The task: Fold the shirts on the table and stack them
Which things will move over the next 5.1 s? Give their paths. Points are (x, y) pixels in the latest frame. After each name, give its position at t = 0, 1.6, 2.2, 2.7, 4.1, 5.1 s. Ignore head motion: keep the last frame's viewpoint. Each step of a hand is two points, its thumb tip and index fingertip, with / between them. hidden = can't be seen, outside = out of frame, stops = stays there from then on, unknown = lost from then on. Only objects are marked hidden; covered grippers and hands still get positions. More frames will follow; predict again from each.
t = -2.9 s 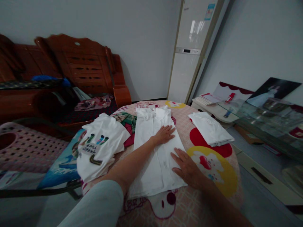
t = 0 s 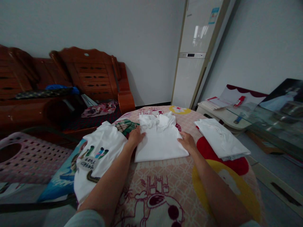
white ruffled shirt: (160, 139) (176, 161) stops
left hand: (144, 133)/(140, 127) (150, 124)/(149, 124) (151, 124)/(152, 121) (161, 132)/(162, 131) (152, 127)/(154, 125) (147, 129)/(147, 123)
right hand: (178, 139)/(178, 133) (190, 124)/(189, 129) (187, 124)/(186, 123) (181, 135)/(179, 131) (172, 141)/(169, 133) (167, 143)/(163, 138)

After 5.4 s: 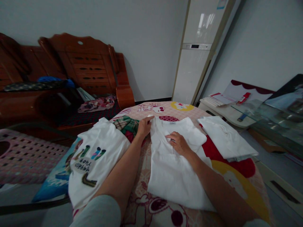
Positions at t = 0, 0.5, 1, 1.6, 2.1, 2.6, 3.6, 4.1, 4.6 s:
left hand: (149, 123)/(153, 117) (152, 121)/(155, 113) (150, 127)/(149, 120) (152, 131)/(152, 121) (152, 126)/(150, 118) unknown
right hand: (171, 141)/(164, 137) (174, 139)/(169, 137) (171, 140)/(168, 141) (169, 125)/(167, 119) (172, 132)/(172, 126) (173, 132)/(172, 125) (173, 130)/(173, 125) (151, 195)/(147, 195) (150, 211)/(144, 213)

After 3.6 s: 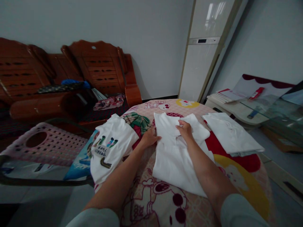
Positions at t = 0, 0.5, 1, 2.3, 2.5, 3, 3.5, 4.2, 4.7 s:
left hand: (160, 138)/(157, 128) (162, 139)/(159, 129) (157, 140)/(157, 129) (181, 137)/(181, 129) (181, 138)/(181, 130) (189, 131)/(187, 132) (185, 137)/(186, 137) (191, 130)/(189, 130) (191, 130)/(191, 129)
right hand: (177, 125)/(178, 120) (155, 179)/(152, 179) (155, 192)/(150, 193) (194, 133)/(191, 129) (203, 129)/(203, 127) (190, 132)/(188, 130) (198, 130)/(194, 128) (194, 133)/(191, 132) (195, 133)/(192, 131)

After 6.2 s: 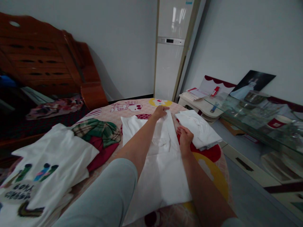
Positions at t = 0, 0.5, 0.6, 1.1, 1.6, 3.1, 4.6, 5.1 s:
left hand: (164, 115)/(169, 109) (165, 115)/(168, 109) (163, 111)/(164, 106) (150, 127)/(152, 126) (154, 126)/(154, 125) (158, 140)/(157, 144) (154, 119)/(155, 118) (154, 129)/(155, 122)
right hand: (181, 129)/(178, 126) (170, 134)/(165, 128) (169, 134)/(165, 129) (169, 134)/(165, 129) (170, 134)/(165, 129) (166, 134)/(165, 129) (155, 144)/(155, 131) (155, 147)/(153, 135)

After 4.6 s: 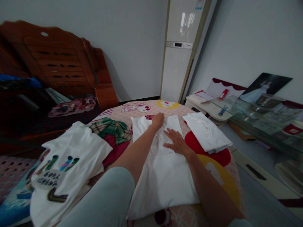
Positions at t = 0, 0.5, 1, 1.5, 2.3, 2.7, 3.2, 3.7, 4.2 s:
left hand: (162, 120)/(163, 119) (162, 130)/(163, 123) (146, 130)/(149, 129) (151, 126)/(154, 122) (151, 123)/(153, 122) (152, 123)/(154, 121) (155, 124)/(156, 123) (173, 134)/(176, 135) (159, 129)/(157, 125)

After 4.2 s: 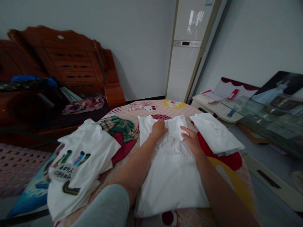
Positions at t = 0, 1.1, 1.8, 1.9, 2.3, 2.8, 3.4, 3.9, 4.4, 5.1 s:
white ruffled shirt: (169, 160) (170, 159) (169, 158) (169, 159) (169, 159) (169, 159) (169, 158) (169, 158) (170, 158) (171, 151)
left hand: (166, 129)/(163, 125) (159, 125)/(160, 123) (164, 143)/(166, 141) (163, 142)/(166, 142) (165, 140)/(166, 141) (169, 140)/(171, 135) (164, 133)/(162, 123) (159, 134)/(160, 132) (163, 161)/(162, 155) (150, 133)/(154, 132)
right hand: (182, 133)/(180, 127) (182, 134)/(179, 128) (181, 134)/(179, 128) (181, 134)/(179, 128) (182, 134)/(179, 127) (181, 129)/(180, 120) (170, 141)/(165, 135) (171, 140)/(167, 136) (185, 158)/(183, 154) (194, 134)/(191, 134)

